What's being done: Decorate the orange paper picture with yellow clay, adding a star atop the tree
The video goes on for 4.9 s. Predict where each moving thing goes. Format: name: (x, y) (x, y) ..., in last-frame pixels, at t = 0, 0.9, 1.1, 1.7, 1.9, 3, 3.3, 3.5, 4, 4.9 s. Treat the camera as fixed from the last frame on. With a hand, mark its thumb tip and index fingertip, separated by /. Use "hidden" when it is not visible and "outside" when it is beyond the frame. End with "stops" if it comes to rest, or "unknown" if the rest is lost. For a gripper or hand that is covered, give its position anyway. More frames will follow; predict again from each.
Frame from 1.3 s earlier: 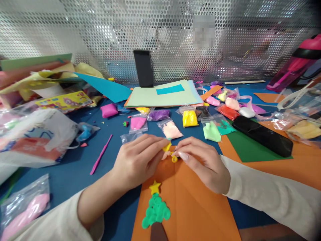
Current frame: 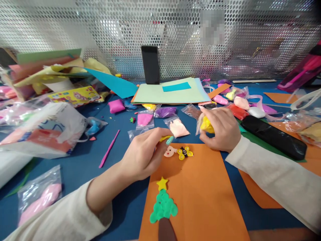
small piece of yellow clay: (165, 139) (173, 161) (173, 163) (173, 169) (175, 171) hidden hidden hidden hidden (185, 172)
bag of yellow clay: (206, 125) (199, 159) (195, 166) (192, 163) (194, 166) (185, 161) (186, 158) (188, 156) (191, 155) (201, 170)
left hand: (165, 140)/(172, 138) (177, 160)/(179, 165) (185, 171)/(179, 176) (183, 163)/(178, 178) (186, 166)/(183, 179) (193, 198)/(180, 204) (185, 183)/(179, 196) (179, 175)/(179, 189) (178, 173)/(180, 182) (188, 180)/(181, 177)
right hand: (203, 127)/(199, 108) (184, 176)/(184, 146) (182, 184)/(181, 153) (180, 184)/(180, 151) (180, 185)/(179, 152) (199, 194)/(201, 201) (200, 183)/(200, 197) (200, 175)/(203, 192) (185, 183)/(193, 171) (186, 185)/(180, 152)

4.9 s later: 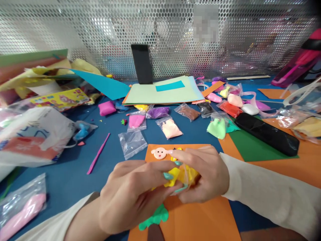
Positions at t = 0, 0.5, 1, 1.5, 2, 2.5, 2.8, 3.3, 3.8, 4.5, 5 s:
bag of yellow clay: (187, 175) (191, 175) (194, 170) (194, 171) (189, 164) (185, 172) (181, 171) (179, 182) (179, 171) (205, 111) (205, 111)
left hand: (174, 186)/(168, 182) (181, 209)/(188, 172) (186, 193)/(190, 172) (186, 185)/(193, 182) (171, 167)/(177, 155) (169, 156)/(173, 162) (168, 154)/(170, 161) (166, 162)/(164, 175) (161, 159)/(166, 164) (166, 150)/(158, 149) (165, 150)/(154, 156)
right hand: (175, 190)/(169, 156) (170, 189)/(173, 155) (181, 176)/(180, 156) (174, 185)/(176, 157) (178, 173)/(177, 154) (181, 161)/(172, 156) (184, 153)/(179, 166) (181, 161)/(175, 170) (177, 176)/(172, 159) (183, 140)/(179, 118) (176, 152)/(173, 145)

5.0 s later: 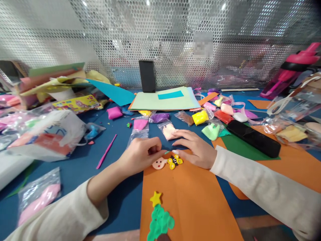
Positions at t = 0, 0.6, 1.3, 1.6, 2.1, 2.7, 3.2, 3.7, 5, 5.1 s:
left hand: (165, 149)/(155, 154) (158, 159)/(163, 155) (161, 157)/(161, 156) (161, 158)/(161, 156) (162, 158)/(160, 160) (162, 158)/(161, 157) (162, 160)/(165, 149) (163, 163)/(167, 155) stops
right hand: (174, 151)/(172, 146) (174, 164)/(167, 149) (172, 163)/(169, 152) (173, 163)/(170, 152) (173, 163)/(168, 155) (182, 150)/(190, 154) (186, 162)/(197, 165) (185, 163)/(198, 165) (186, 159)/(197, 164) (186, 159)/(197, 164)

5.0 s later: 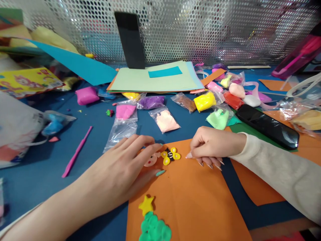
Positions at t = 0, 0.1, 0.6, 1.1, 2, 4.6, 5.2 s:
right hand: (188, 157)/(203, 164) (188, 157)/(203, 164) (190, 158)/(203, 164) (192, 153)/(187, 155) (186, 159)/(201, 149) unknown

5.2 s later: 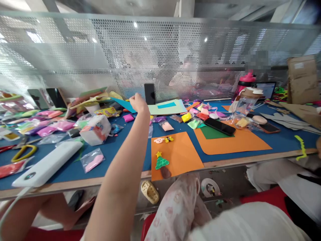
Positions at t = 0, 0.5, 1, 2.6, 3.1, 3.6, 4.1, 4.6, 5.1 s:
bag of magenta clay: (128, 118) (128, 118) (128, 118) (128, 118) (128, 118) (128, 118) (128, 118) (131, 118) (148, 116)

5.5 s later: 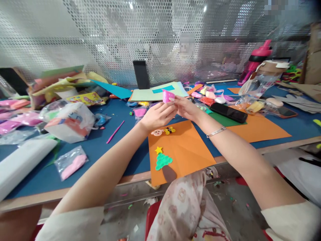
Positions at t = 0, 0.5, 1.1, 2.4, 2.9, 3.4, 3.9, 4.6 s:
bag of magenta clay: (168, 97) (172, 106) (172, 109) (176, 116) (179, 112) (174, 113) (167, 108) (167, 110)
left hand: (173, 113)/(176, 112) (166, 108)/(165, 104) (165, 108)/(164, 104) (170, 114)/(167, 117) (171, 116)/(170, 114) (174, 118)/(172, 109) (168, 114)/(165, 110) (169, 115)/(165, 110)
right hand: (170, 99)/(167, 98) (174, 109)/(170, 103) (172, 107)/(168, 102) (167, 115)/(166, 110) (172, 108)/(171, 107) (169, 106)/(167, 99) (164, 108)/(163, 105) (165, 107)/(165, 106)

